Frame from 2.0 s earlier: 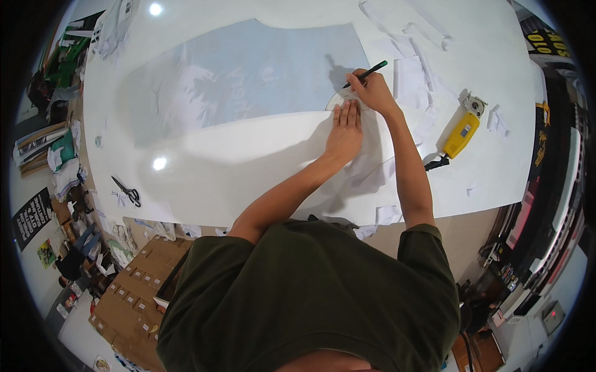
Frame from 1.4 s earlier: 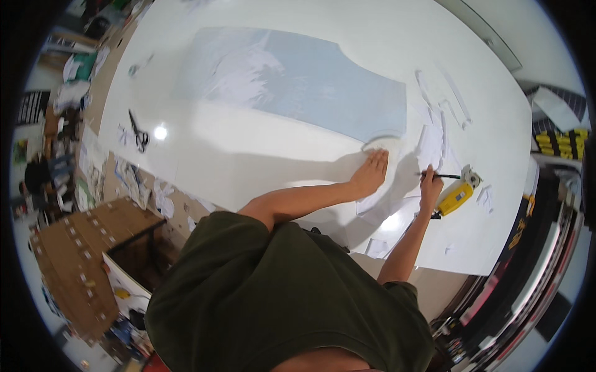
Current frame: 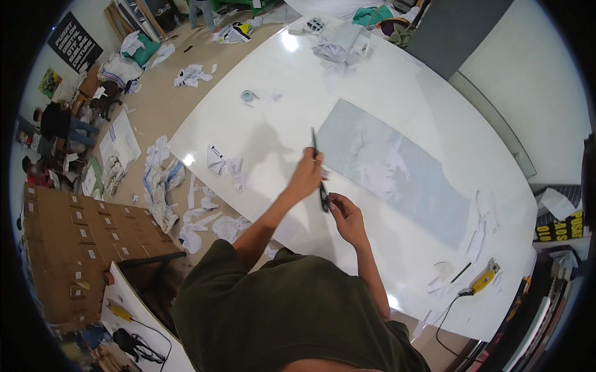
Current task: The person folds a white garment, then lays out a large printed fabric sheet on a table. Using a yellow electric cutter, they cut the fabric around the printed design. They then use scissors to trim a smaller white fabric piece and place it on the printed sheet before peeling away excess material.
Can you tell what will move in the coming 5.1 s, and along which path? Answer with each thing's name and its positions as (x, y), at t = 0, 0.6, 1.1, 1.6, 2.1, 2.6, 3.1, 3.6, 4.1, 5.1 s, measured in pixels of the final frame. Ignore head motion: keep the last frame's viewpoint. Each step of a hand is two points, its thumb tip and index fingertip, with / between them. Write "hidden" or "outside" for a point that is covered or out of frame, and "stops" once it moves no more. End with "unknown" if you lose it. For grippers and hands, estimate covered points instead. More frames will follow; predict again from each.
black tailor scissors: (319, 177) (395, 237) (426, 273) (438, 253) (436, 252) (433, 251) (439, 246) (437, 243) (442, 236) (446, 229)
Archery jersey front panel with pale reverse: (393, 169) (393, 169) (395, 178) stops
left hand: (320, 154)/(318, 156) (358, 195)/(350, 204) (368, 186)/(363, 157) unknown
right hand: (331, 205)/(331, 199) (393, 249)/(381, 250) (425, 275)/(411, 282) (433, 251)/(424, 260) (429, 251)/(423, 260) (426, 250)/(419, 259) (434, 245)/(425, 252) (433, 241)/(424, 249) (437, 236)/(428, 242) (445, 229)/(436, 234)

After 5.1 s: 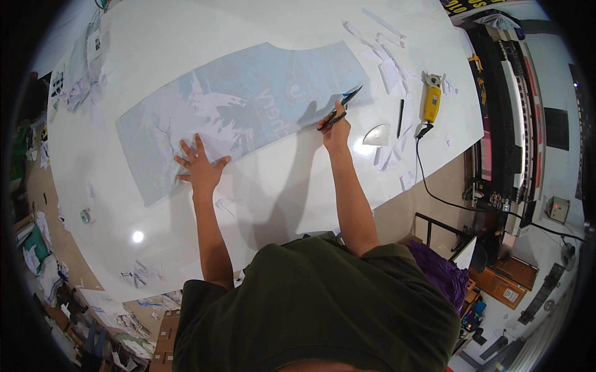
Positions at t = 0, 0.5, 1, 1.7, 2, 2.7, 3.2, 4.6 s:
black tailor scissors: (339, 108) (339, 103) (340, 98) (347, 91) (347, 91) (369, 111) (374, 107) (351, 191)
Archery jersey front panel with pale reverse: (242, 109) (242, 109) (242, 109) (242, 109) (242, 109) (242, 109) (242, 109) (229, 115)
right hand: (339, 103)/(333, 115) (339, 97)/(331, 110) (339, 91)/(329, 105) (348, 83)/(337, 95) (348, 83)/(336, 94) (364, 110)/(359, 121) (365, 108)/(365, 121) (359, 193)/(369, 183)

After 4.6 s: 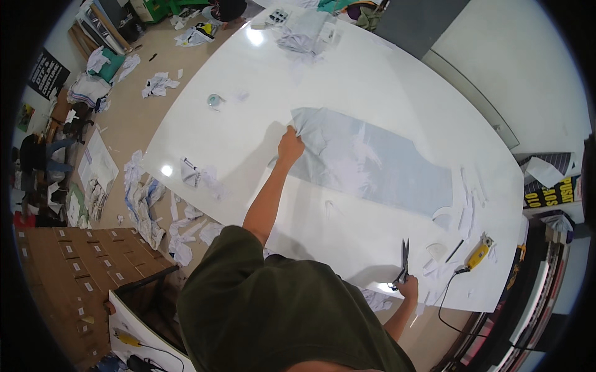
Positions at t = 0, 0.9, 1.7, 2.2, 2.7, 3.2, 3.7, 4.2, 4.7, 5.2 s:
black tailor scissors: (404, 269) hidden hidden hidden (428, 274) stops
Archery jersey front panel with pale reverse: (367, 165) (280, 145) (276, 147) (276, 147) (277, 140) (281, 143) stops
RIAN jersey back panel with pale reverse: (307, 30) (307, 30) (307, 25) (358, 19) (432, 64) (387, 147) (387, 143) (400, 163) (394, 165) (391, 164)
small printed sleeve pieces with pale reverse: hidden hidden hidden hidden hidden (391, 148) (389, 144) (402, 166) (397, 169) (395, 166)
small crumpled white fabric strip: (296, 43) (291, 37) (263, 56) stops
left hand: (300, 137)/(294, 132) (264, 150)/(256, 140) (265, 153)/(253, 143) (262, 150)/(251, 142) (256, 148)/(246, 135) (325, 180)/(318, 167) (360, 177)/(352, 171) (355, 187)/(349, 183) (351, 192)/(345, 188) (354, 192)/(348, 188)
right hand: (395, 283)/(405, 281) (308, 53)/(313, 48) (298, 47)/(300, 38) outside (466, 56)/(459, 52) (385, 210)/(383, 209) (381, 185)/(385, 181) (421, 208)/(421, 208) (382, 194)/(391, 189) (376, 189)/(383, 189)

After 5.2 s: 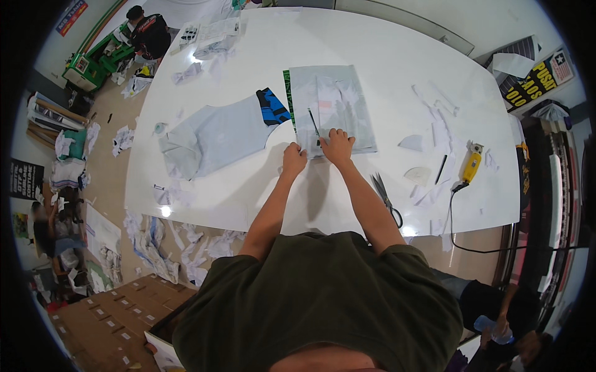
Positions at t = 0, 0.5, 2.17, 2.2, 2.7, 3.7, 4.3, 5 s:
RIAN jersey back panel with pale reverse: (329, 110) (329, 110) (329, 110) (329, 110) (329, 110) (329, 110) (328, 111) (352, 118)
small printed sleeve pieces with pale reverse: (332, 110) (334, 114) (329, 114) (330, 113) (331, 118) (271, 187) stops
left hand: (305, 150)/(298, 149) (305, 152)/(299, 150) (322, 150)/(318, 141) (322, 150)/(318, 141) (337, 147)/(325, 136) (277, 220)/(273, 208) (307, 161)/(301, 155) (304, 150)/(298, 148)
right hand: (323, 139)/(331, 136) (362, 136)/(363, 138) (359, 137)/(367, 138) (359, 137)/(366, 138) (357, 119)/(357, 116) (300, 169)/(297, 164) (315, 147)/(318, 146) (401, 128)/(402, 132)

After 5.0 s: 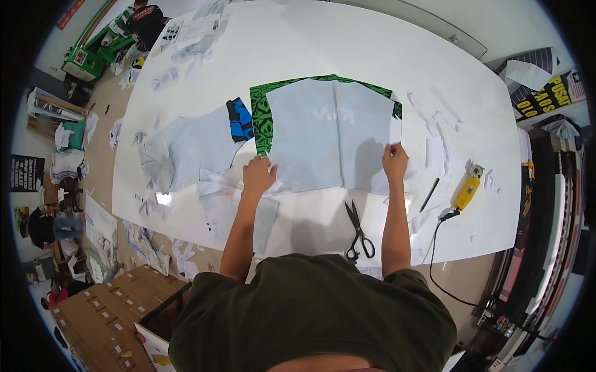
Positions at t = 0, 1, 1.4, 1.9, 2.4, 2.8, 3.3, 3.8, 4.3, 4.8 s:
Archery jersey front panel with pale reverse: (196, 149) (196, 149) (196, 149) (196, 149) (196, 149) (196, 149) (196, 149) (184, 149) (164, 104) (195, 110)
RIAN jersey back panel with pale reverse: (331, 133) (340, 83) (338, 89) (324, 104) (328, 38) (352, 13) (326, 85) (322, 97) (332, 95) (332, 95)
left hand: (274, 169)/(268, 166) (390, 58)/(389, 49) (309, 157)/(307, 148) (248, 161)/(252, 157) outside (162, 29)/(163, 26) (251, 156)/(254, 153) (229, 136)/(219, 136) (134, 43)/(130, 42) unknown
right hand: (388, 146)/(390, 150) (349, 152)/(342, 153) (392, 114)/(391, 113) (402, 102)/(402, 103) (446, 6)/(444, 7) (528, 75)/(524, 66) (417, 151)/(417, 148) (401, 171)/(405, 163) (321, 141)/(321, 132) (338, 133)/(338, 120)

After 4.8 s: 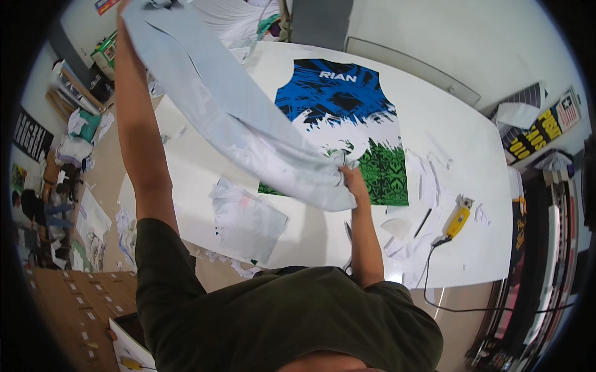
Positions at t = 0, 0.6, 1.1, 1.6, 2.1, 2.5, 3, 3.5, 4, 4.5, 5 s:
Archery jersey front panel with pale reverse: (237, 116) (368, 147) (361, 167) (399, 161) (341, 123) (359, 45) (333, 117) (337, 137) (336, 146) (334, 143) (336, 136)
left hand: outside (333, 176)/(329, 181) (321, 206)/(321, 211) (161, 96)/(173, 77) (244, 18)/(249, 20) outside (247, 159)/(251, 165) (252, 181)/(248, 185) (251, 195)/(247, 197) (255, 189)/(244, 187) (259, 180)/(255, 180)
right hand: (341, 160)/(341, 151) (372, 194)/(375, 186) (354, 220)/(349, 213) (510, 185)/(507, 173) (450, 59)/(445, 59) (506, 59)/(499, 53) (410, 172)/(407, 172) (403, 188)/(403, 189) (406, 196)/(406, 197) (402, 197)/(406, 198) (399, 196)/(406, 193)

